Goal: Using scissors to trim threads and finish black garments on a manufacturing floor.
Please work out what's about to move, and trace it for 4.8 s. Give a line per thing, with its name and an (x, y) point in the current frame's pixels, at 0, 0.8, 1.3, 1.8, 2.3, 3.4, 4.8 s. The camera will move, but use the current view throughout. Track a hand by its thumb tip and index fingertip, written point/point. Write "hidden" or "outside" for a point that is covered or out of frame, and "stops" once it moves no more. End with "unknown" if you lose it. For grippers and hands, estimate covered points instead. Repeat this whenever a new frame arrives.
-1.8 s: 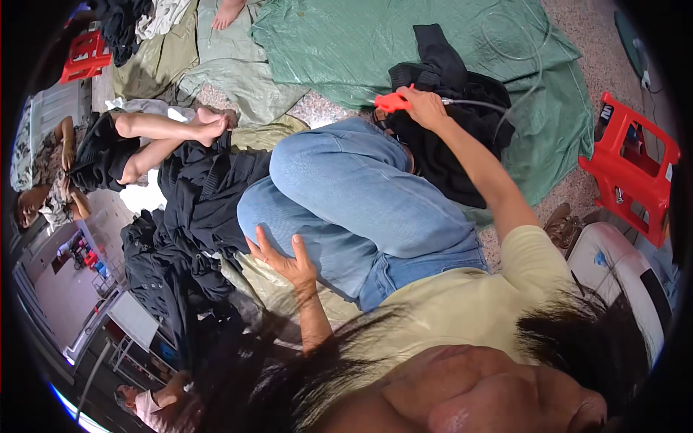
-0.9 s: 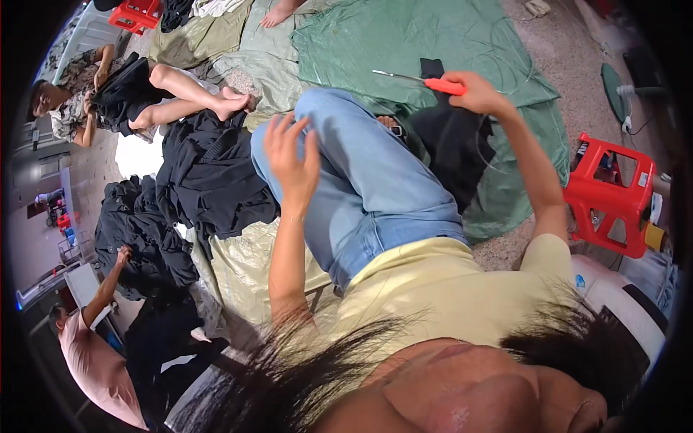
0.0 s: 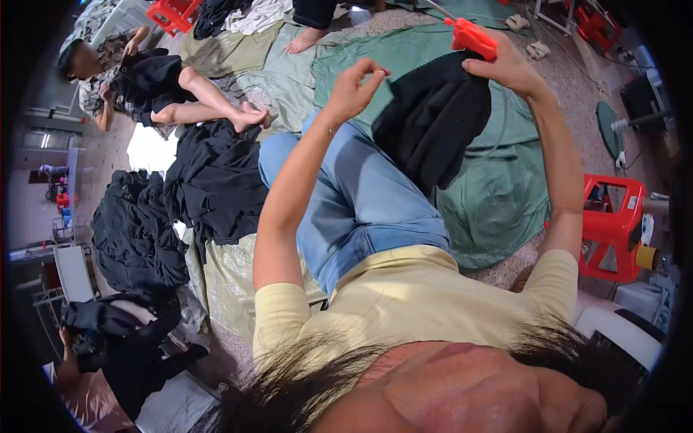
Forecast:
red air blow gun with metal nozzle: (472, 38) (418, 47) (409, 10) outside (476, 177) (421, 177) (301, 223)
black knit cardigan with metal buttons: (433, 117) (385, 127) (347, 76) (226, 42) (343, 188) (366, 181) (299, 210)
left hand: (386, 81)/(382, 71) (400, 55)/(393, 48) (294, 12)/outside (115, 50)/(101, 40) (336, 266)/(336, 273) (331, 221)/(337, 219) (247, 230)/(230, 218)
right hand: (469, 66)/(454, 42) (415, 79)/(402, 52) (418, 23)/(413, 10) outside (481, 195)/(476, 174) (417, 192)/(420, 174) (303, 238)/(317, 220)

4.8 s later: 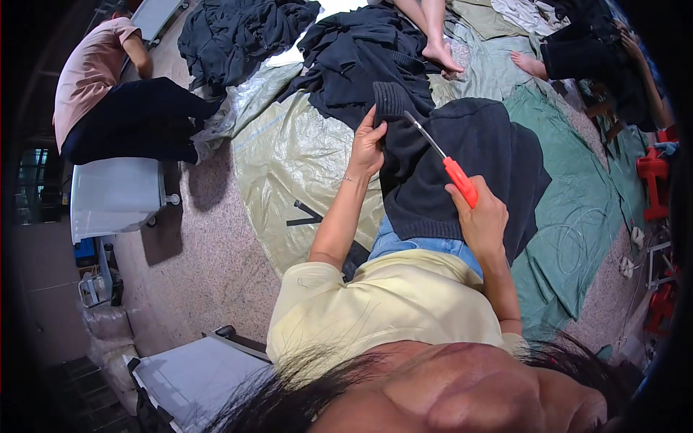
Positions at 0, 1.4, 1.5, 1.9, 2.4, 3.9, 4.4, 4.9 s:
red air blow gun with metal nozzle: (458, 179) (448, 203) (447, 204) (457, 207) (451, 218) (571, 221) (568, 224) (510, 189)
black knit cardigan with metal buttons: (460, 168) (455, 170) (456, 170) (457, 172) (458, 171) (470, 163) (438, 127) (480, 149)
left hand: (385, 123)/(383, 100) (368, 135)/(375, 132) (363, 133)/(374, 134) (380, 164)/(382, 150) (371, 167)/(383, 160) (362, 123)/(360, 107) (274, 22)/(274, 24) (456, 184)/(439, 160)
right hand: (449, 190)/(468, 191) (443, 211)/(462, 216) (441, 212)/(459, 216) (449, 215)/(465, 216) (446, 224)/(462, 222) (558, 216)/(562, 216) (562, 223)/(565, 226) (516, 200)/(529, 180)

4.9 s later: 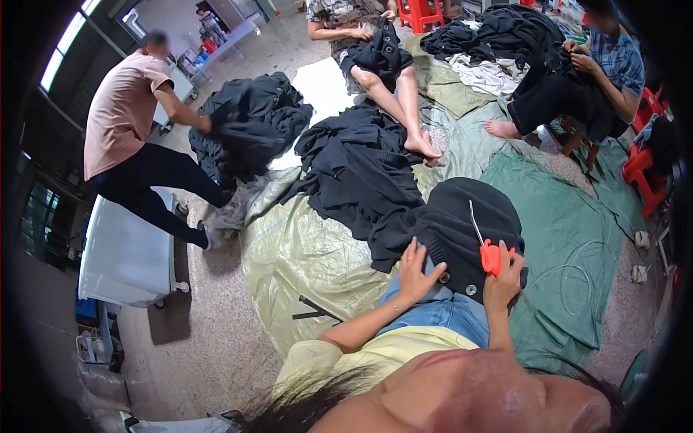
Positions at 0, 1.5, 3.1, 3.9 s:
red air blow gun with metal nozzle: (491, 257) (483, 244) hidden (528, 279)
black knit cardigan with metal buttons: (460, 227) (510, 227) (510, 227) (464, 237)
left hand: (441, 265)/(424, 246) (451, 402)/(431, 385) (129, 308)/(191, 384) (441, 269)/(442, 269)

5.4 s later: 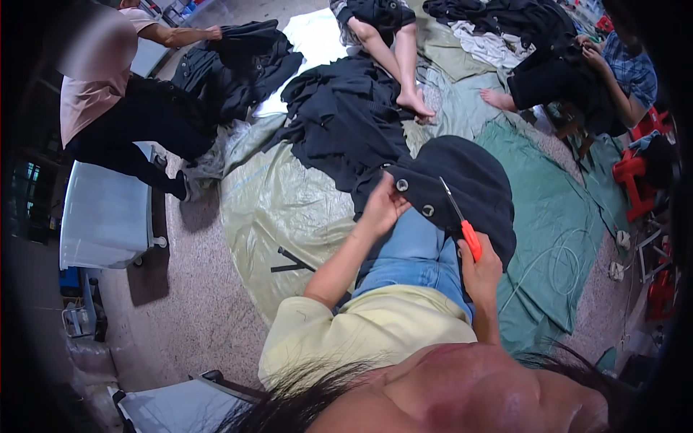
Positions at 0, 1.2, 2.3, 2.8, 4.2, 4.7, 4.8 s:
red air blow gun with metal nozzle: (471, 238) (453, 232) (463, 244) (499, 268) (481, 249) (493, 249) (497, 253)
black knit cardigan with metal buttons: (455, 189) (461, 192) (462, 199) (467, 202) (472, 189) (468, 193) (467, 193)
left hand: (394, 180)/(404, 183) (398, 176)/(409, 178) (402, 172)/(415, 177) (440, 185)/(444, 192) (445, 161)/(446, 170) (451, 169)/(451, 177) (454, 180)/(452, 184)
right hand: (462, 243)/(470, 236) (448, 237)/(457, 233) (454, 249)/(464, 249) (487, 266)/(495, 264) (474, 252)/(482, 255) (481, 250)/(489, 250) (485, 251)/(492, 250)

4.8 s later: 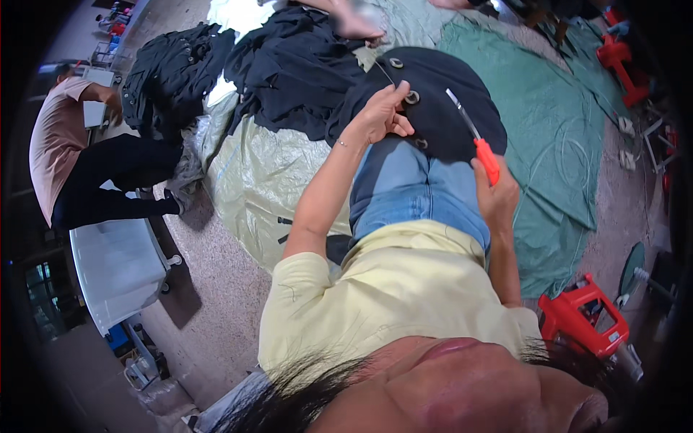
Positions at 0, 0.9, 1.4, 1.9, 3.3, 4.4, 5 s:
red air blow gun with metal nozzle: (487, 160) (477, 198) (532, 165) (529, 146) (490, 157) (499, 221) (531, 242)
black knit cardigan with metal buttons: (431, 103) (429, 107) (430, 124) (408, 96) hidden hidden hidden
left hand: (412, 93)/(414, 97) (411, 111)/(405, 110) (397, 117)/(386, 80) (325, 21)/(319, 14) (391, 142)/(355, 122) (362, 125)/(332, 112) (372, 117)/(376, 94)
right hand: (473, 162)/(481, 157) (469, 203)/(479, 202) (520, 162)/(527, 158) (519, 144)/(525, 142) (489, 165)/(501, 147) (488, 222)/(499, 223) (594, 369)/(579, 380)

